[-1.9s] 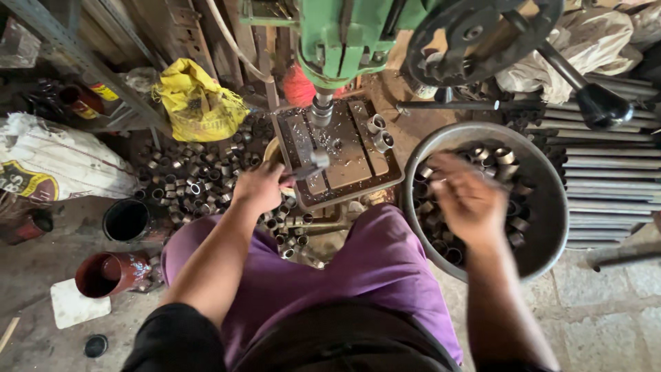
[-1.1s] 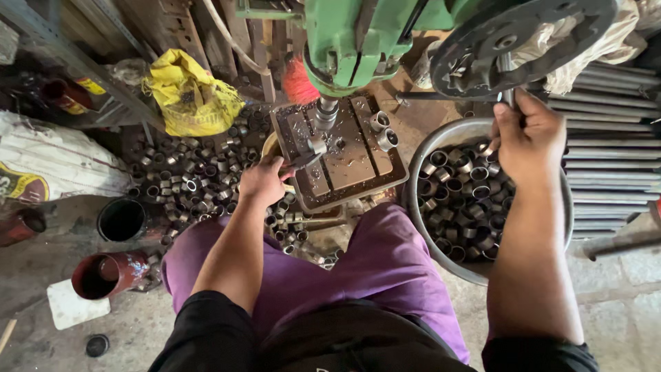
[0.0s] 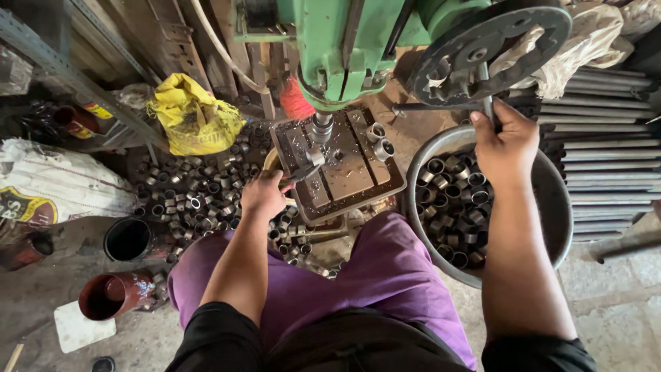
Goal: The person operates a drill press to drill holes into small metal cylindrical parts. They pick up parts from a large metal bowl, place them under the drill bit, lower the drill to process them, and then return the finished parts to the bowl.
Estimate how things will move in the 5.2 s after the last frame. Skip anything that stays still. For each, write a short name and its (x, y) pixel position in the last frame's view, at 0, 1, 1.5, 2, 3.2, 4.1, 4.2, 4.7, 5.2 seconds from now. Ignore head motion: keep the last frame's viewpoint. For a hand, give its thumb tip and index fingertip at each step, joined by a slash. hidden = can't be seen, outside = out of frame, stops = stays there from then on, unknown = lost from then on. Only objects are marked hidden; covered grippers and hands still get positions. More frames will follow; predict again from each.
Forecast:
black drill press feed wheel with handles: (482, 55) (476, 55) (474, 58) (482, 55) (502, 57) (482, 58) (479, 57) (484, 54) (478, 57)
right hand: (477, 115)/(477, 103) (487, 115)/(490, 101) (472, 113)/(476, 97) (468, 111)/(470, 107) (519, 46)/(499, 53) (491, 117)/(488, 110) (492, 115)/(488, 108) (476, 110)/(476, 113) (532, 136)/(614, 106)

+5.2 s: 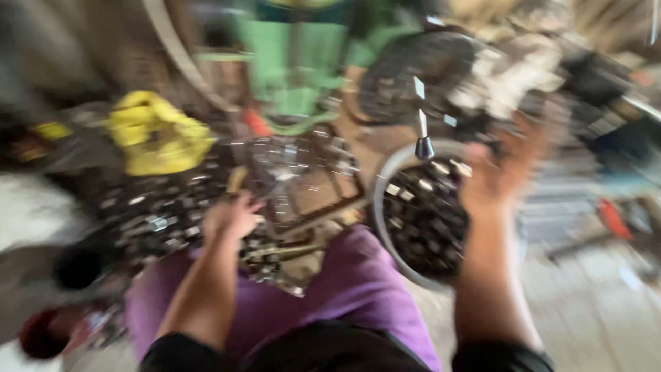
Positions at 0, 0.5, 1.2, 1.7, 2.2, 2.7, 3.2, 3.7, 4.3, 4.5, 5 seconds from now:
metal pliers: (263, 193) (259, 190) (218, 226) (254, 209) (317, 233) (305, 223) (320, 227) (317, 233) (277, 211) (270, 199) (270, 197)
black drill press feed wheel with handles: (415, 74) (402, 74) (402, 74) (402, 74) (402, 74) (402, 74) (402, 74) (402, 74) (402, 74) (402, 74) (424, 83)
short steel sleeve: hidden hidden hidden (429, 197) (360, 213) (351, 201) (358, 206) (343, 217) (294, 195) (286, 183) (285, 180)
left hand: (253, 207)/(249, 197) (239, 216)/(237, 195) (208, 251)/(204, 227) (237, 238)/(238, 226) (295, 245)/(294, 240) (282, 244)/(282, 234) (294, 256)/(305, 247) (287, 260)/(300, 249) (266, 220)/(254, 211) (264, 210)/(251, 205) (261, 208)/(253, 201)
right hand: (472, 144)/(539, 113) (569, 179)/(568, 166) (450, 186)/(452, 178) (442, 196)/(436, 194) (371, 199)/(360, 209) (367, 193)/(350, 195) (355, 207)/(343, 200) (344, 210)/(328, 210) (391, 198)/(388, 182) (474, 166)/(481, 150) (454, 130)/(453, 108)

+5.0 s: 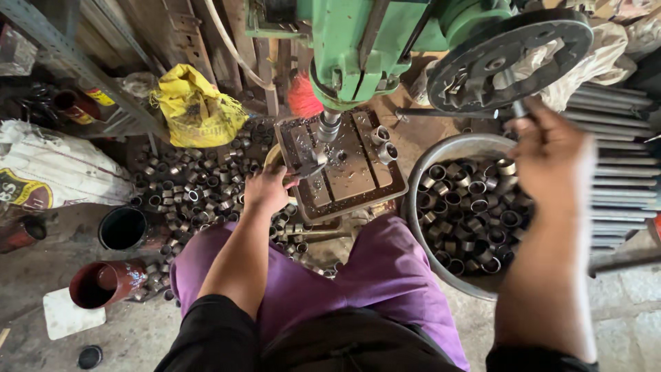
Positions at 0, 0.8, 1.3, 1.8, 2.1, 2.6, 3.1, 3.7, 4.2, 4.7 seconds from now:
black drill press feed wheel with handles: (501, 63) (489, 59) (496, 59) (514, 59) (518, 57) (519, 60) (520, 59) (518, 59) (526, 63) (515, 70)
right hand: (520, 120)/(522, 96) (487, 120)/(492, 104) (487, 119)/(492, 112) (486, 119)/(494, 109) (484, 114)/(489, 106) (481, 117)/(486, 113) (484, 114)/(477, 122) (483, 113)/(476, 125) (523, 63)/(490, 63) outside

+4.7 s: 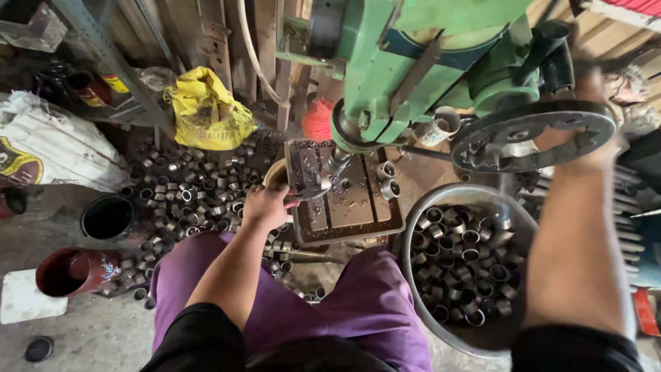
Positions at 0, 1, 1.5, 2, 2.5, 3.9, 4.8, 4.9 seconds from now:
metal pliers: (307, 193) (308, 192) (305, 195) (304, 194) (239, 195) (340, 237) (345, 242) (346, 242)
black drill press feed wheel with handles: (526, 135) (502, 126) (510, 140) (504, 128) stops
left hand: (295, 201)/(285, 194) (301, 201)/(288, 193) (290, 203)/(286, 191) (289, 207)/(281, 195) (238, 211)/(232, 201) (313, 243)/(313, 238) (316, 255)/(328, 246) (312, 259)/(325, 251)
right hand: (614, 70)/(583, 62) (495, 173)/(495, 168) (580, 215)/(649, 202) (617, 261)/outside (447, 241)/(460, 229) (402, 223)/(382, 225) (373, 234)/(360, 219) (371, 237)/(360, 218)

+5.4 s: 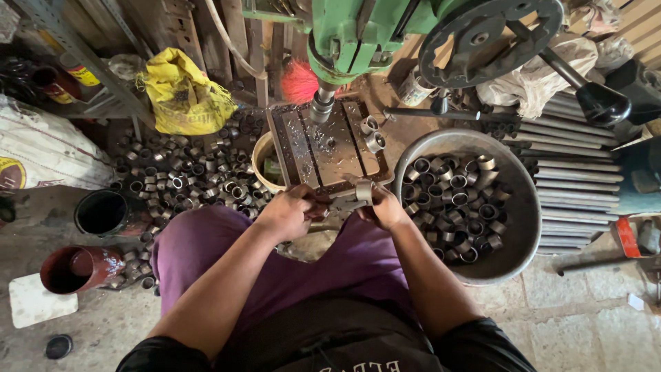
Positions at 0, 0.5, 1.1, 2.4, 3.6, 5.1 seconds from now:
metal pliers: (333, 198) (305, 177) (292, 154) (290, 154) (291, 152) (296, 155)
black drill press feed wheel with handles: (483, 39) (483, 39) (492, 47) (467, 49) (466, 50) (484, 57)
short steel sleeve: (364, 191) (329, 165) (308, 141) stops
left hand: (310, 222)/(319, 210) (279, 193)/(287, 178) (283, 162)/(274, 153) (283, 162)/(273, 154) (282, 161)/(271, 155) (288, 162)/(277, 159)
right hand: (360, 193)/(345, 177) (385, 174)/(379, 162) (567, 114)/(587, 82) (466, 106)/(463, 124) (460, 100)/(456, 121) outside

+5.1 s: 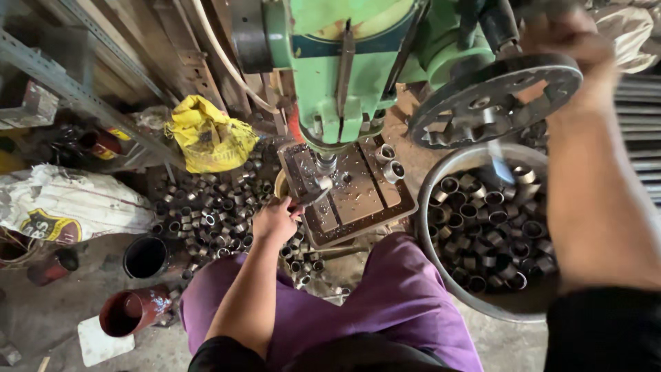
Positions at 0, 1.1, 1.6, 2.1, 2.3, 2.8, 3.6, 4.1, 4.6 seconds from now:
metal pliers: (308, 198) (309, 200) (308, 196) (291, 199) (272, 208) (238, 223) (350, 244) (343, 240) (302, 208)
black drill press feed wheel with handles: (485, 101) (489, 96) (485, 105) (464, 102) (464, 102) (464, 102) (464, 102) (464, 102) (471, 101)
short steel sleeve: (323, 183) (325, 186) (323, 179) (306, 183) (286, 187) hidden hidden hidden hidden
short steel sleeve: hidden hidden hidden hidden hidden hidden (382, 228) (372, 228) (316, 190)
left hand: (301, 208)/(289, 205) (296, 212)/(288, 207) (292, 221)/(290, 207) (271, 226)/(270, 209) (257, 228)/(256, 219) (244, 238)/(227, 220) (323, 265)/(334, 257) (315, 257)/(322, 245) (291, 217)/(283, 207)
right hand: (547, 11)/(521, 11) (466, 140)/(471, 135) (516, 190)/(650, 179) (476, 228)/(485, 213) (509, 219)/(516, 203) (522, 201)/(532, 202) (382, 234)/(382, 220) (375, 228)/(374, 206) (559, 175)/(573, 157)

